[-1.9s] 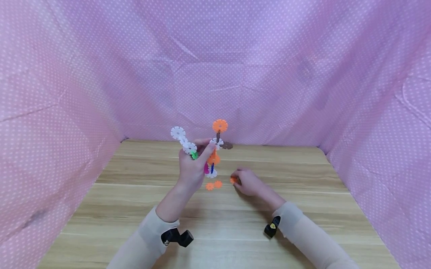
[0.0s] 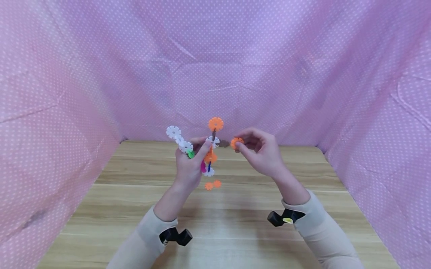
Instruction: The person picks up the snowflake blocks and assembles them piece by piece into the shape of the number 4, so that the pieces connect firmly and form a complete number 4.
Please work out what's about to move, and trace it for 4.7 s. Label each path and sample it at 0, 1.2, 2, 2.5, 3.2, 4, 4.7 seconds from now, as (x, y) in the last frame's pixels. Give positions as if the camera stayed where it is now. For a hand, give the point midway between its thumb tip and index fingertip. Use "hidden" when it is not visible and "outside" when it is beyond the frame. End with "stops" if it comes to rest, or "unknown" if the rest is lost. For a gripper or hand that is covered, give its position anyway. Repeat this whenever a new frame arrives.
multicolored snowflake block assembly: (210, 155) (212, 156) (214, 155) (218, 144) (212, 147) (205, 144) (206, 148)
orange snowflake block: (237, 143) (234, 146) (237, 153) (241, 151) (232, 159) (223, 158) (224, 161)
left hand: (207, 142) (210, 145) (211, 144) (211, 148) (224, 145) (217, 147) (217, 146)
right hand: (234, 142) (231, 146) (234, 155) (240, 152) (232, 160) (223, 168) (213, 187)

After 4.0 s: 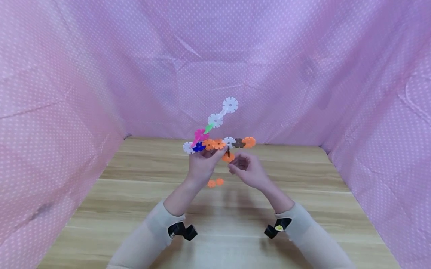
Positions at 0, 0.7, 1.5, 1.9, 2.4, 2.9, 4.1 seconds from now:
multicolored snowflake block assembly: (210, 143) (211, 147) (212, 147) (213, 146) (216, 147) (218, 148) (212, 149)
orange snowflake block: (229, 158) (229, 161) (230, 163) (230, 162) (232, 164) (234, 166) (230, 166)
orange snowflake block: (220, 182) (220, 182) (234, 179) (249, 146) (248, 135) (240, 140) (234, 142)
right hand: (228, 167) (216, 186) (232, 179) (247, 148) (247, 135) (240, 140) (240, 138)

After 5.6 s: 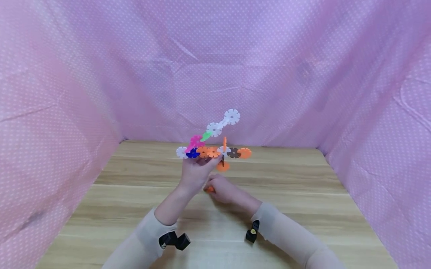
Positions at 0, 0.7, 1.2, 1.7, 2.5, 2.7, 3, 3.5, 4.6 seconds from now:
orange snowflake block: (225, 143) (226, 143) (227, 144) (227, 144) (229, 144) (231, 145) stops
orange snowflake block: (210, 189) (222, 183) (230, 165) (242, 140) (244, 134) (242, 134) (240, 133) (237, 136) (235, 137)
left hand: (215, 149) (216, 151) (217, 153) (216, 150) (219, 151) (220, 152) stops
right hand: (203, 192) (216, 186) (230, 165) (239, 141) (242, 133) (241, 132) (239, 131) (239, 133) (234, 137)

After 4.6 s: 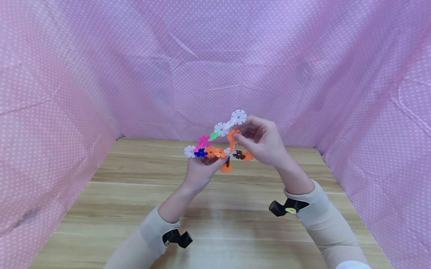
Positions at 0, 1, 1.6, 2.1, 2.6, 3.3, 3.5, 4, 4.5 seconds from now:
multicolored snowflake block assembly: (211, 151) (211, 152) (211, 151) (211, 151) (212, 151) (206, 146) (208, 144) (219, 152) (218, 160)
orange snowflake block: (226, 168) (226, 170) (226, 168) (224, 168) (225, 168) (224, 163) (223, 163) (235, 171) (234, 181)
orange snowflake block: (232, 145) (233, 146) (232, 147) (232, 147) (234, 149) (228, 138) (229, 138) (237, 144) (237, 153)
orange snowflake block: (234, 136) (235, 137) (235, 138) (236, 139) (238, 141) (230, 129) (231, 128) (238, 134) (237, 144)
left hand: (222, 150) (222, 151) (221, 150) (222, 152) (223, 153) (219, 144) (220, 145) (200, 155) (201, 160)
right hand: (234, 136) (234, 137) (235, 138) (238, 140) (239, 141) (236, 139) (236, 151) (247, 157) (244, 165)

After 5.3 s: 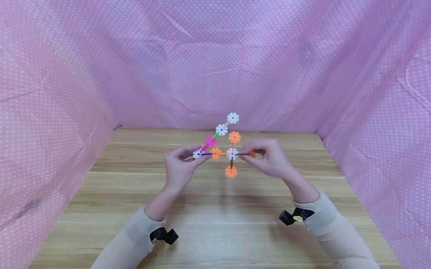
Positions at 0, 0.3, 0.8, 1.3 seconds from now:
multicolored snowflake block assembly: (216, 152) (219, 156) (218, 161) (216, 172)
orange snowflake block: (231, 172) (233, 174) (231, 178) (229, 186)
orange snowflake block: (234, 146) (234, 149) (232, 155) (227, 166)
orange snowflake block: (234, 137) (235, 140) (233, 148) (227, 160)
left hand: (203, 152) (205, 154) (206, 162) (206, 174)
right hand: (239, 157) (240, 159) (237, 165) (232, 174)

